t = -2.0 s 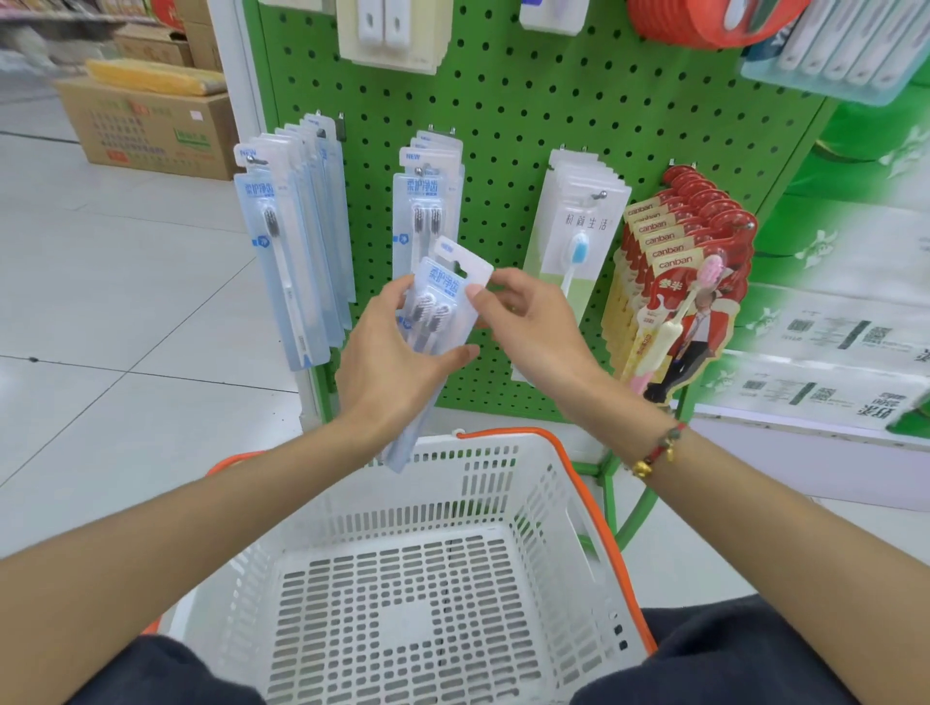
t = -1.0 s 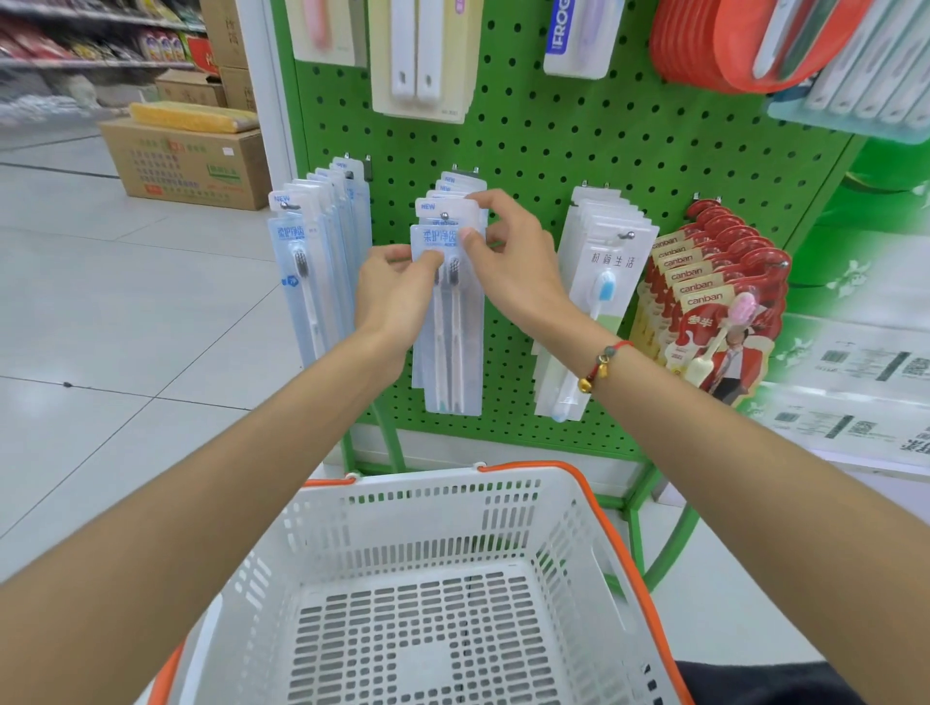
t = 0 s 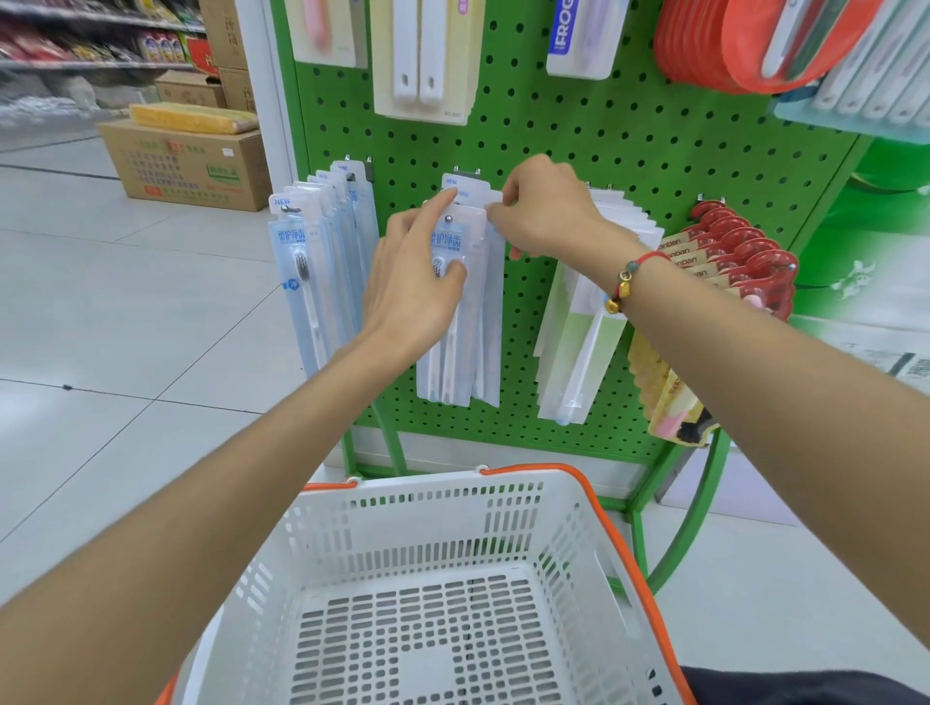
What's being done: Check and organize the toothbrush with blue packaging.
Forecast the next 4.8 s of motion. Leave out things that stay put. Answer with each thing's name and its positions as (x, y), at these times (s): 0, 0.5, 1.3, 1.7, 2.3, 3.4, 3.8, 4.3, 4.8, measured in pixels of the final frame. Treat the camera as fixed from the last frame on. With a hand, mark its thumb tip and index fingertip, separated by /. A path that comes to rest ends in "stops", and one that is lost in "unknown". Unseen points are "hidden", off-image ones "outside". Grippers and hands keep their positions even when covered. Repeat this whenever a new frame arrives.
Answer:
blue twin toothbrush pack: (490, 302) (505, 346) (492, 504) (523, 531) (506, 503) (491, 476) (513, 497) (508, 487) (502, 490)
left hand: (454, 253)/(445, 178) (451, 256)/(440, 175) (482, 496)/(502, 476) (510, 492)/(524, 499) (491, 474)/(509, 474) (467, 449)/(486, 441) (496, 465)/(516, 458) (524, 508)/(526, 445) (497, 492)/(530, 457)
right hand: (501, 209)/(505, 229) (527, 258)/(542, 268) (546, 394)/(553, 414) (517, 415)/(546, 404) (526, 407)/(523, 368) (500, 465)/(501, 426) (541, 396)/(536, 413) (541, 380)/(541, 396) (486, 399)/(529, 385)

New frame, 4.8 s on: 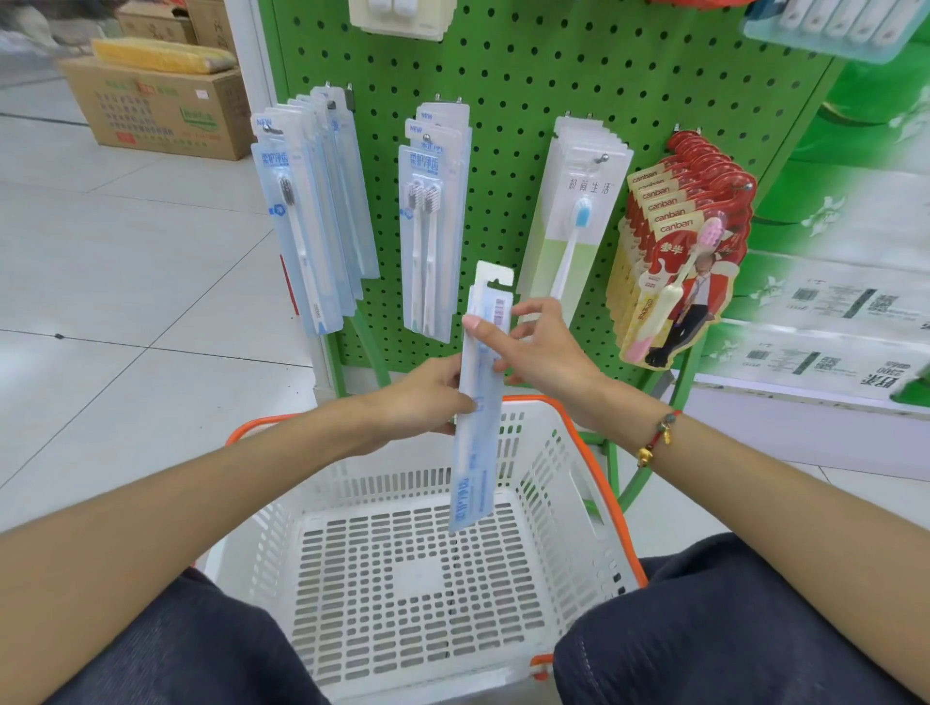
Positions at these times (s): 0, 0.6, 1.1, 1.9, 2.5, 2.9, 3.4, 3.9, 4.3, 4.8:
blue twin toothbrush pack: (480, 398) (492, 383) (480, 354) (479, 381) (458, 330) (502, 252) (486, 227) (457, 216) hidden hidden
left hand: (475, 400)/(505, 370) (483, 388)/(503, 357) (456, 325)/(477, 312) (516, 359)/(494, 328) (513, 330)/(479, 269) (444, 180)/(419, 90) (435, 199)/(446, 120) (431, 194)/(447, 114) (422, 196)/(447, 121) (421, 197)/(446, 114)
right hand: (463, 314)/(506, 307) (512, 264)/(536, 311) (476, 354)/(505, 296) (475, 432)/(458, 365) (515, 268)/(516, 250) (536, 185)/(519, 120) (479, 138)/(462, 100) (477, 115)/(462, 107) (451, 114)/(463, 110) (477, 112)/(476, 119)

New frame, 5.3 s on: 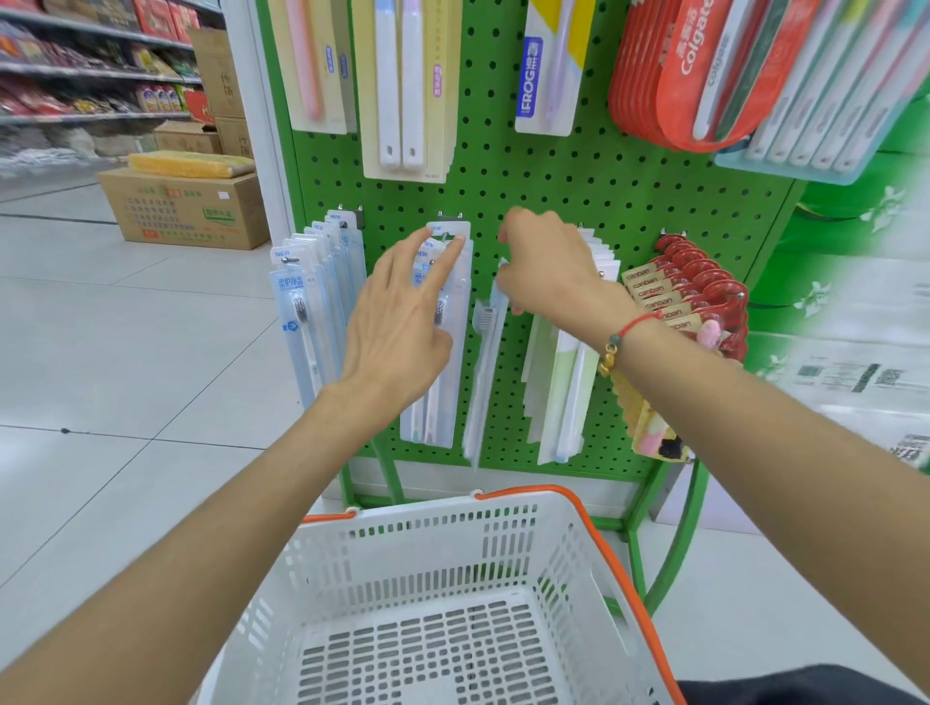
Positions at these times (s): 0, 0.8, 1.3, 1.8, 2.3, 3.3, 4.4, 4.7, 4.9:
blue twin toothbrush pack: (485, 363) (491, 532) (502, 524) (494, 517) (484, 458) (502, 498) (515, 480) (513, 484) (505, 474)
left hand: (431, 323)/(453, 233) (487, 469)/(487, 460) (484, 472)/(495, 460) (472, 463)/(484, 453) (452, 423)/(459, 411) (513, 499)/(507, 450) (489, 460)/(510, 436) (480, 460)/(503, 436) (465, 459)/(486, 434)
right hand: (526, 268)/(510, 246) (538, 392)/(535, 395) (508, 400)/(523, 397) (500, 422)/(504, 405) (513, 539)/(516, 519) (514, 443)/(499, 427) (540, 374)/(549, 415) (520, 408)/(529, 426) (506, 464)/(509, 445)

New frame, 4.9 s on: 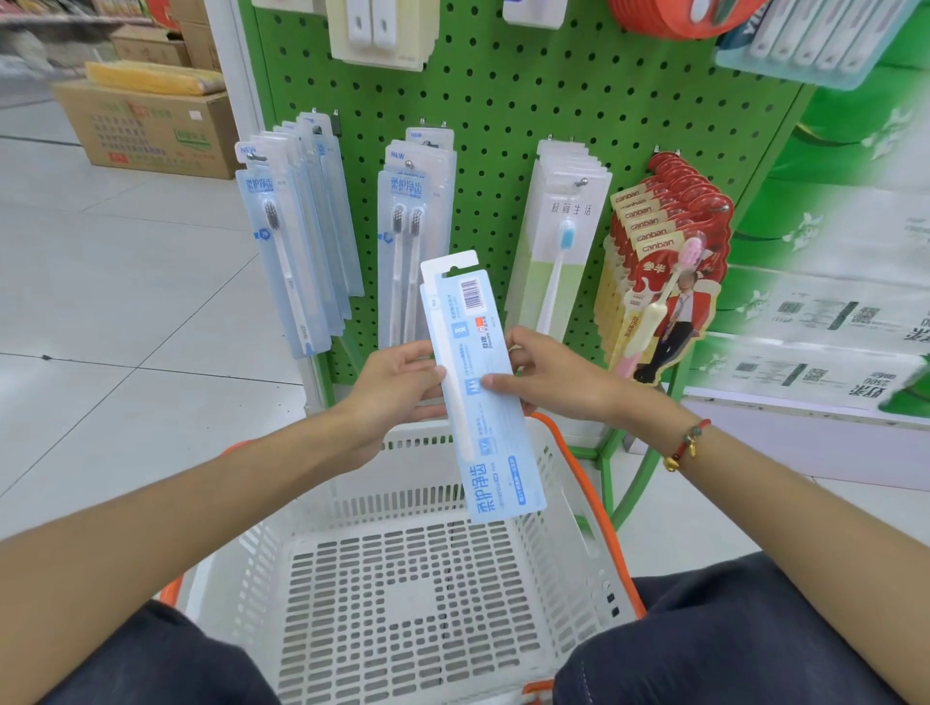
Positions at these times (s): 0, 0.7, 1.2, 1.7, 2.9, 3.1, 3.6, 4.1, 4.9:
blue twin toothbrush pack: (481, 387) (467, 362) (484, 366) (492, 349) (511, 234) (505, 229) (485, 228) (459, 233) hidden
left hand: (442, 371)/(463, 348) (431, 351)/(443, 324) (452, 351)/(468, 322) (504, 356)/(461, 303) (430, 162)/(412, 121) (432, 160)/(422, 130) (402, 138)/(418, 137) (401, 140)/(418, 126) (413, 142)/(432, 130)
right hand: (482, 378)/(486, 361) (495, 411)/(507, 404) (487, 339)/(500, 317) (475, 310)/(466, 305) (504, 162)/(475, 51) (492, 153)/(458, 81) (490, 166)/(452, 104) (467, 181)/(428, 142) (444, 140)/(466, 147)

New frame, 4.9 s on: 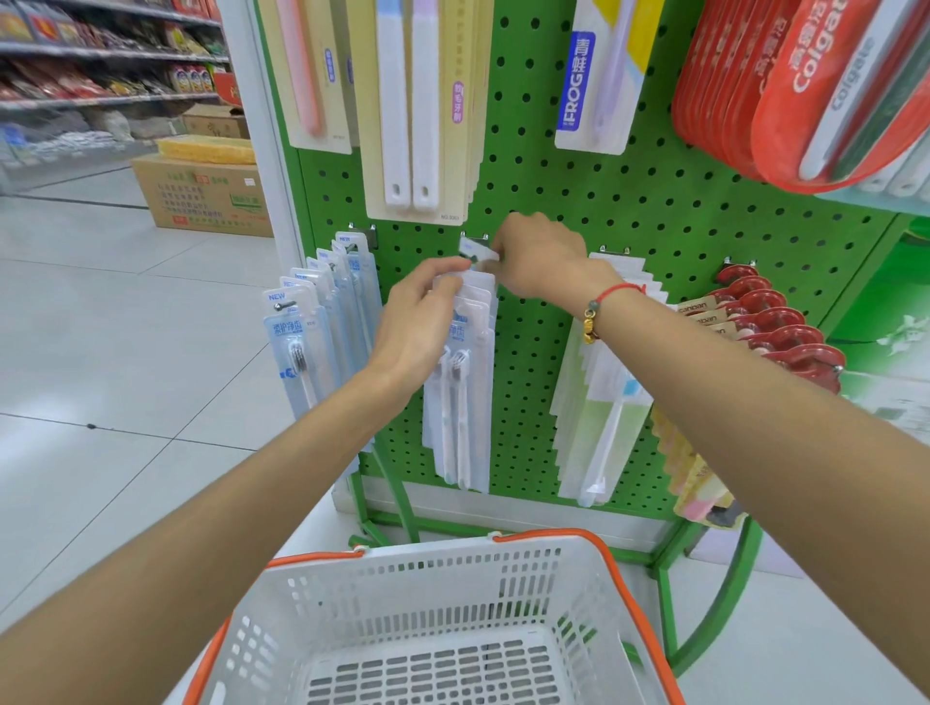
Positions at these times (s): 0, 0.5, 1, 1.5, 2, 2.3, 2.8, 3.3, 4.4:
blue twin toothbrush pack: (485, 327) (519, 378) (527, 460) (492, 574) (495, 566) (495, 563) (496, 517) (477, 503) (506, 552)
left hand: (452, 275)/(473, 259) (453, 272)/(471, 254) (440, 356)/(438, 305) (474, 524)/(492, 512) (473, 513)/(484, 516) (473, 508)/(484, 506) (455, 471)/(470, 462) (431, 462)/(443, 455) (499, 518)/(523, 489)
right hand: (486, 259)/(510, 270) (520, 282)/(541, 282) (547, 375)/(566, 390) (532, 462)/(559, 505) (478, 501)/(514, 449) (514, 466)/(509, 431) (516, 529)/(499, 458) (540, 596)/(499, 505) (489, 596)/(497, 473)

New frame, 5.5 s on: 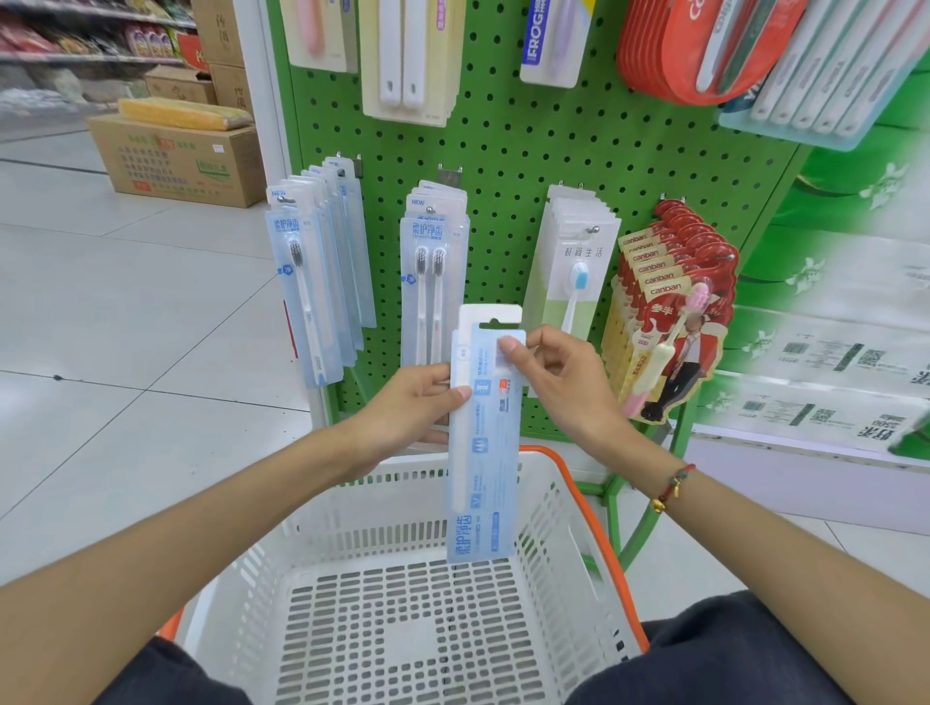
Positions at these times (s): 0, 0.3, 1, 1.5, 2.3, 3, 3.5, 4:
blue twin toothbrush pack: (484, 433) (473, 390) (458, 366) (464, 376) (424, 372) (501, 307) (505, 276) (505, 260)
left hand: (473, 384)/(496, 370) (444, 352)/(462, 335) (427, 335)/(426, 325) (452, 336)/(442, 338) (471, 370)/(415, 319) (425, 255)/(403, 226) (467, 188)/(431, 153) (468, 191)/(446, 173)
right hand: (502, 338)/(513, 366) (479, 384)/(478, 349) (466, 414)/(475, 339) (460, 438)/(463, 356) (506, 327)/(494, 304) (530, 238)/(537, 201) (503, 167)/(489, 140) (515, 169)/(493, 146)

